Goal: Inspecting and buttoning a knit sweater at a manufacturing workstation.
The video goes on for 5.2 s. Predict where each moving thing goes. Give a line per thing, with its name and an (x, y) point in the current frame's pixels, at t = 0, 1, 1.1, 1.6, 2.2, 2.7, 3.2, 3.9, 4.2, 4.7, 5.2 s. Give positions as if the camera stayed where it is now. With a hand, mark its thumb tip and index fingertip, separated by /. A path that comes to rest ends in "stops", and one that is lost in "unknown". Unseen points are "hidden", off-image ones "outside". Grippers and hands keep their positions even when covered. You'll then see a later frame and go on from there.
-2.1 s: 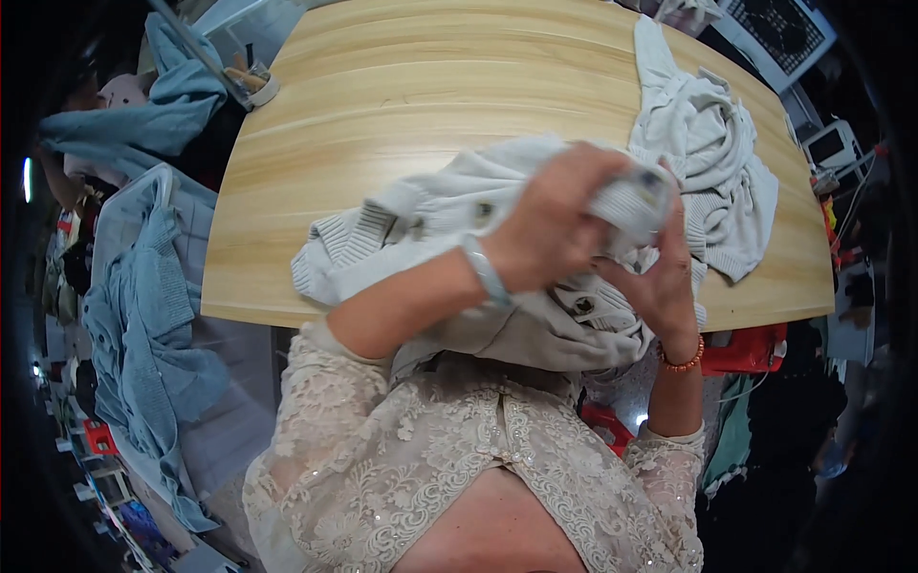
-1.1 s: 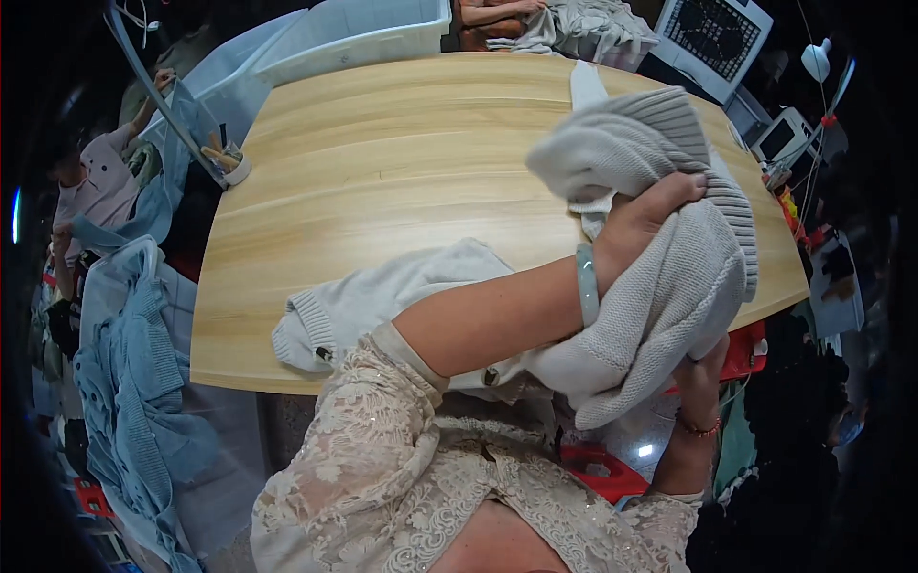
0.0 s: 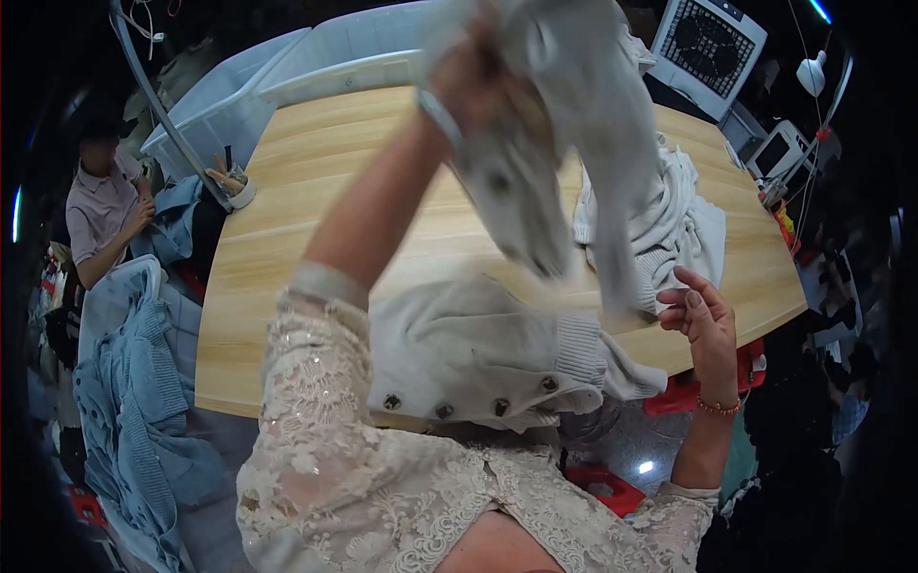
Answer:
light grey knit cardigan with buttons: (480, 351) (482, 299) (485, 297) (477, 294) (474, 293) (456, 289) (507, 301) (477, 298) (475, 295) (515, 287) (503, 323)
left hand: (478, 16)/(529, 18) (417, 337)/(420, 297) (390, 360)/(403, 321) (365, 311)/(377, 298) (346, 279)/(347, 252) (323, 322)/(319, 311) (349, 272)/(347, 263) (357, 241)/(345, 252) (356, 231)/(347, 245) (308, 247)/(316, 254) (357, 308)/(355, 314)
right hand: (689, 295)/(675, 275) (582, 306)/(584, 287) (591, 326)/(597, 301) (615, 330)/(608, 319) (589, 266)/(587, 249) (593, 315)/(591, 309) (666, 259)/(658, 268) (581, 258)/(591, 263) (580, 255)/(587, 253) (677, 264)/(682, 252) (646, 305)/(652, 294)

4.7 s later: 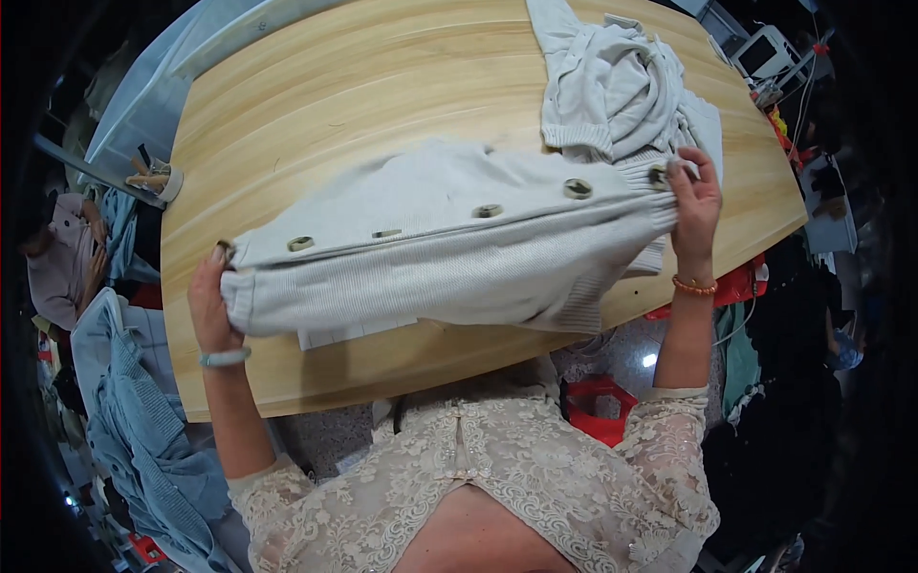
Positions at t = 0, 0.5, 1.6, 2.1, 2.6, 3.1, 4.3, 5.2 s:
light grey knit cardigan with buttons: (452, 236) (456, 268) (458, 244) (468, 258) (466, 258) (464, 261) (487, 242) (504, 246)
left hand: (215, 252)/(226, 254) (297, 287)/(297, 294) (520, 284)/(519, 269) (540, 240)/(535, 233) (532, 247)/(528, 246) (539, 233)/(537, 231) (505, 190)/(504, 191) (498, 206)/(497, 207)
right hand: (671, 165)/(675, 148) (634, 213)/(641, 199) (570, 236)/(559, 213) (563, 231)/(562, 218) (562, 227)/(559, 214) (557, 224)/(557, 218) (632, 282)/(640, 268) (642, 325)/(643, 319)

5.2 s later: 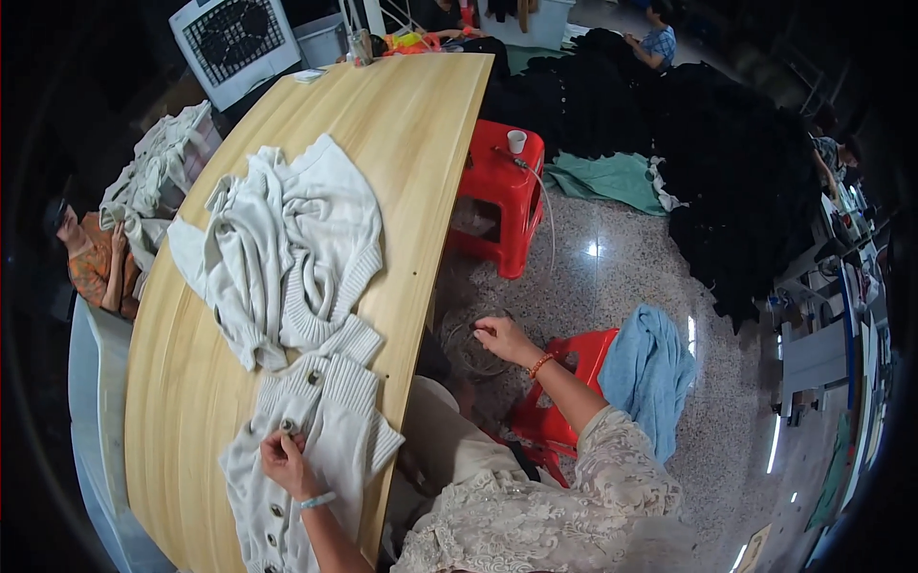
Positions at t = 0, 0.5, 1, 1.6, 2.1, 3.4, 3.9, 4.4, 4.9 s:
light grey knit cardigan with buttons: (316, 444) (308, 444) (296, 469) (304, 450) (309, 452) (286, 485) stops
small black thread snips: hidden hidden hidden hidden (494, 329) (314, 427) (312, 428) hidden hidden
left hand: (282, 434)/(283, 433) (275, 447)/(274, 446) (276, 485)/(274, 482) (282, 466)/(277, 461) (286, 442)/(285, 438) (298, 420)/(298, 418) stops
right hand: (476, 332)/(475, 325) (494, 276)/(495, 276) (479, 179)/(478, 171) (479, 199)/(479, 199) (508, 335)/(496, 326) (320, 423)/(329, 434) (314, 421)/(327, 432) (306, 424)/(320, 432) (309, 420)/(327, 420)

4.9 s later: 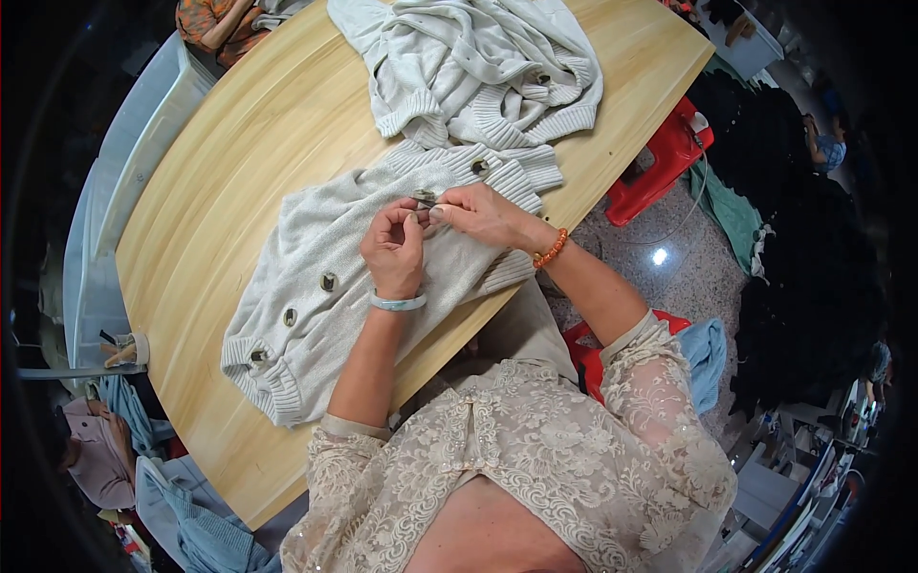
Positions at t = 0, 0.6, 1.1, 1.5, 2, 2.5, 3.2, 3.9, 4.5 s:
light grey knit cardigan with buttons: (351, 276) (408, 255) (408, 255) (408, 255) (369, 274) (355, 290) (336, 304) (365, 275) (366, 271)
small black thread snips: hidden (636, 315) (631, 379) (619, 379) hidden hidden hidden hidden hidden
left hand: (414, 214)/(414, 209) (429, 328)/(432, 325) (431, 349)/(439, 325) (404, 363)/(407, 337) (311, 383)/(288, 370) (310, 393)/(292, 389) (324, 407)/(316, 404) (293, 370)/(290, 368) (289, 377)/(292, 374)
right hand: (435, 215)/(448, 226) (633, 310)/(625, 310) (630, 372)/(632, 372) (641, 322)/(642, 317) (489, 238)/(479, 217) (476, 235)/(454, 207) (334, 400)/(329, 392) (324, 395)/(313, 384) (317, 387)/(295, 370)

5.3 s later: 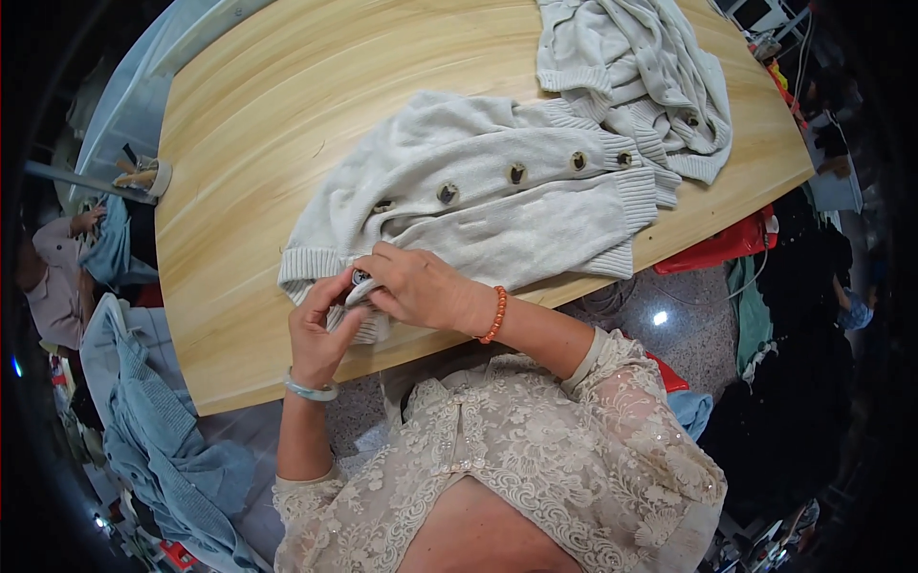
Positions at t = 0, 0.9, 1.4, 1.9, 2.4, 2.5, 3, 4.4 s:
light grey knit cardigan with buttons: (466, 193) (453, 207) (453, 205) (461, 207) (471, 207) (472, 206) (470, 205) (450, 211)
left hand: (359, 308)/(351, 270) (348, 291)/(353, 283) (362, 258)/(361, 243) (390, 244)/(392, 245) (381, 276)/(388, 257) (377, 272)/(386, 256) (364, 267)/(372, 263) (422, 244)/(422, 242)
right hand: (377, 296)/(361, 266) (386, 294)/(370, 289) (411, 286)/(406, 276) (413, 276)/(407, 260) (410, 271)/(400, 249) (412, 269)/(400, 250) (408, 269)/(395, 261) (443, 269)/(437, 236)

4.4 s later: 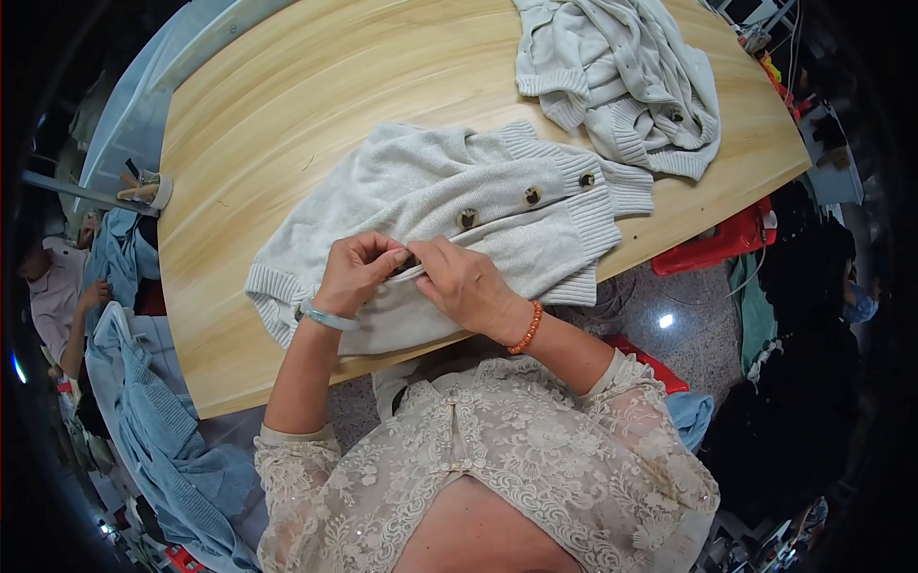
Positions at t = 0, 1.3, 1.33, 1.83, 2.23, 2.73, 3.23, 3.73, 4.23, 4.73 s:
light grey knit cardigan with buttons: (430, 222) (427, 230) (424, 230) (439, 226) (430, 226) (435, 222) (411, 230) (400, 237) (404, 230) (358, 246)
left hand: (403, 255)/(404, 253) (409, 262)/(404, 248) (425, 261)/(422, 246) (432, 245)/(431, 248) (411, 279)/(419, 261) (398, 270)/(414, 261) (386, 277)/(380, 270) (453, 260)/(457, 243) (458, 243)/(455, 247) (470, 252)/(469, 249)
right hand: (424, 279)/(416, 247) (461, 277)/(457, 265) (456, 279)/(452, 266) (460, 267)/(450, 246) (438, 280)/(439, 259) (447, 276)/(441, 266) (427, 293)/(438, 283) (479, 291)/(478, 280) (481, 279)/(483, 261) (481, 275)/(474, 240)

